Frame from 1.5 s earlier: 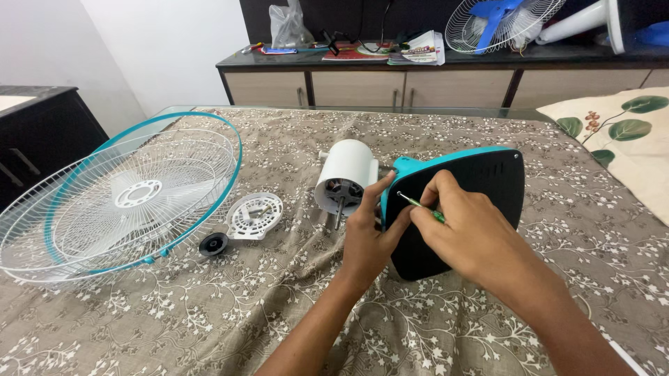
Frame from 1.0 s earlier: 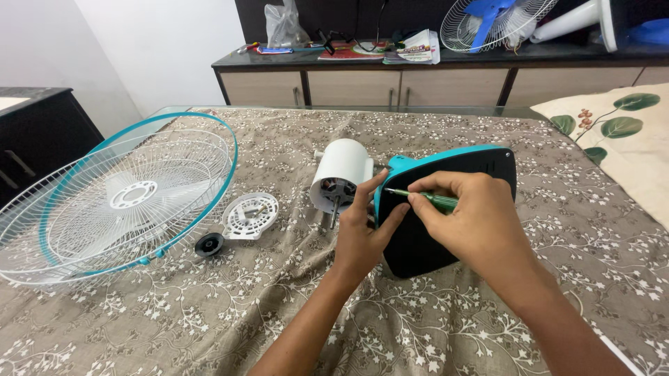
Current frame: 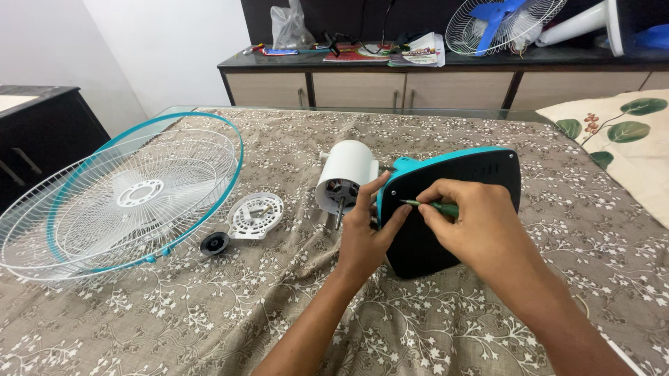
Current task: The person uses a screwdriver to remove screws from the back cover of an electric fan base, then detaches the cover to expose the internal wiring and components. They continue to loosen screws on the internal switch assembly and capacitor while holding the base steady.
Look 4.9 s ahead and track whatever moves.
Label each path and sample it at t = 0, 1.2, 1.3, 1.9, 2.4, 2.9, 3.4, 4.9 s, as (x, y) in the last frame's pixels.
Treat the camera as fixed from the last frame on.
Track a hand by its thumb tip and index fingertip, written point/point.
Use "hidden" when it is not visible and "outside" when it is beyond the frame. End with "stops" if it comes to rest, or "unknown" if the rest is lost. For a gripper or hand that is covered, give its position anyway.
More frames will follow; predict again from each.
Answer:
green-handled screwdriver: (437, 207) (432, 203) (425, 207) (422, 210) (421, 208) (424, 207) (413, 204) (425, 208)
right hand: (420, 208)/(421, 193) (416, 203)/(419, 190) (413, 209)/(419, 199) (412, 203)/(431, 201) (411, 214)/(417, 204) (407, 201)/(429, 200) (408, 212)/(412, 201) (412, 201)/(422, 203)

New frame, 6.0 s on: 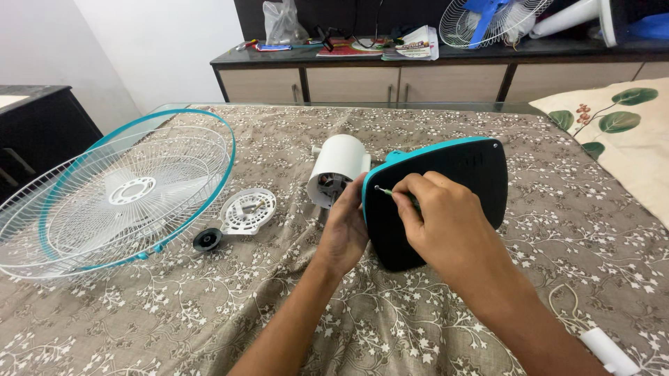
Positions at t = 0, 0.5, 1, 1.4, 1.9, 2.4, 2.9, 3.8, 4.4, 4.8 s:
green-handled screwdriver: (409, 201) (405, 202) (400, 204) (402, 202) (405, 203) (401, 206) stops
left hand: (348, 187)/(369, 175) (251, 186)/(274, 172) (233, 191)/(253, 175) (376, 209)/(363, 175) (386, 209)/(364, 168) (371, 195)/(367, 179) stops
right hand: (395, 197)/(400, 191) (392, 204)/(394, 195) (374, 198)/(387, 187) (383, 197)/(399, 197) (391, 206)/(397, 194) (385, 201)/(404, 209) (386, 208)/(396, 202) (382, 209)/(393, 202) (380, 206)/(402, 213) (391, 212)/(389, 199)

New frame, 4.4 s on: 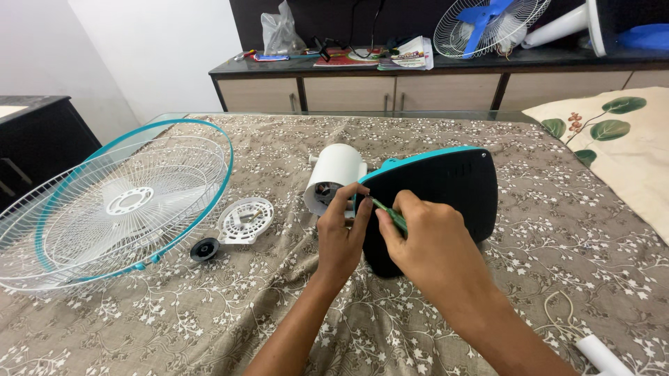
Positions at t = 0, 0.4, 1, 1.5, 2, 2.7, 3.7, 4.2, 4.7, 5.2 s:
green-handled screwdriver: (393, 215) (394, 215) (394, 214) (404, 216) (412, 208) (413, 209) (397, 213) (403, 212) (396, 217) (403, 216)
right hand: (378, 213)/(400, 219) (389, 219)/(386, 206) (384, 216)/(397, 215) (407, 221)/(394, 212) (405, 213)/(416, 204) (395, 210)/(408, 204) (385, 215)/(393, 209) (382, 205)/(401, 192) (389, 223)/(385, 215) (389, 209)/(404, 219)

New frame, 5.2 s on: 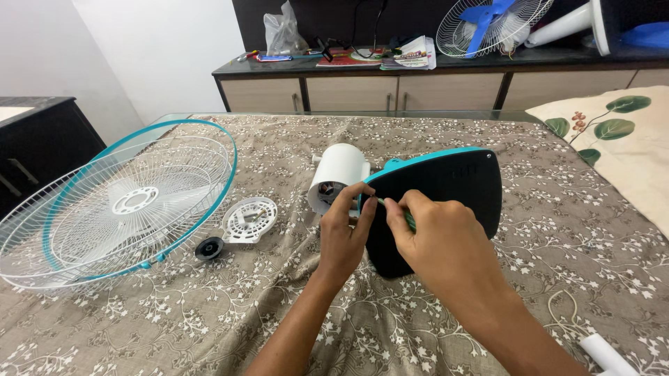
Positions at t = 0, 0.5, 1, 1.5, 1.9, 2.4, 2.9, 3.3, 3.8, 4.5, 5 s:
green-handled screwdriver: (405, 214) (398, 217) (405, 214) (421, 210) (413, 215) (420, 219) (416, 220) (434, 208) (592, 218) (636, 249) outside
small silver screw: (376, 198) (376, 197) (376, 198) (378, 196) (379, 195) (388, 197) (392, 194) (402, 185) (554, 207) (602, 244) hidden
left hand: (372, 200)/(369, 189) (372, 200)/(369, 189) (373, 201)/(370, 190) (374, 201)/(367, 194) (382, 208)/(363, 183) (393, 213)/(376, 179) (394, 213)/(377, 178) (382, 214)/(374, 197) (363, 203)/(369, 198) (361, 206)/(369, 217) (379, 213)/(368, 201)
right hand: (390, 207)/(405, 217) (392, 226)/(387, 213) (387, 207)/(404, 214) (396, 208)/(411, 206) (386, 198)/(389, 190) (390, 204)/(393, 192) (394, 203)/(398, 191) (403, 190)/(408, 181) (559, 217)/(558, 211) (606, 253)/(609, 244) (655, 214)/(643, 204)

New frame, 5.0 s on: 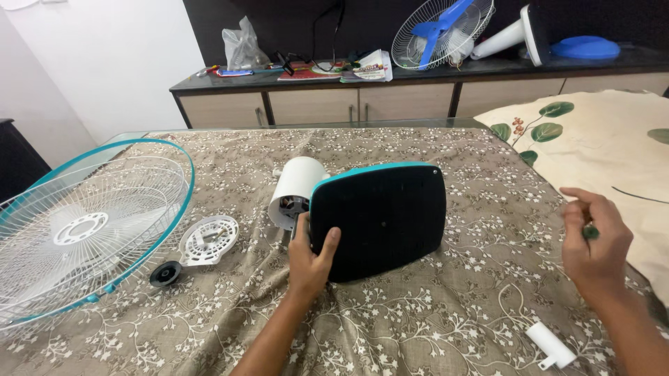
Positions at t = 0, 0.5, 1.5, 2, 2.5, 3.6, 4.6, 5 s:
green-handled screwdriver: (590, 231) (469, 166) (470, 177) (469, 178) (466, 181) (467, 177) stops
left hand: (336, 226)/(327, 215) (332, 224)/(328, 216) (333, 222)/(325, 212) (341, 225)/(330, 216) (355, 235)/(336, 212) stops
right hand: (576, 210)/(567, 202) (460, 164)/(459, 157) (458, 179)/(458, 171) (460, 177)/(458, 179) (451, 175)/(452, 170) (460, 180)/(456, 171) (453, 177)/(454, 169) (447, 181)/(458, 168)

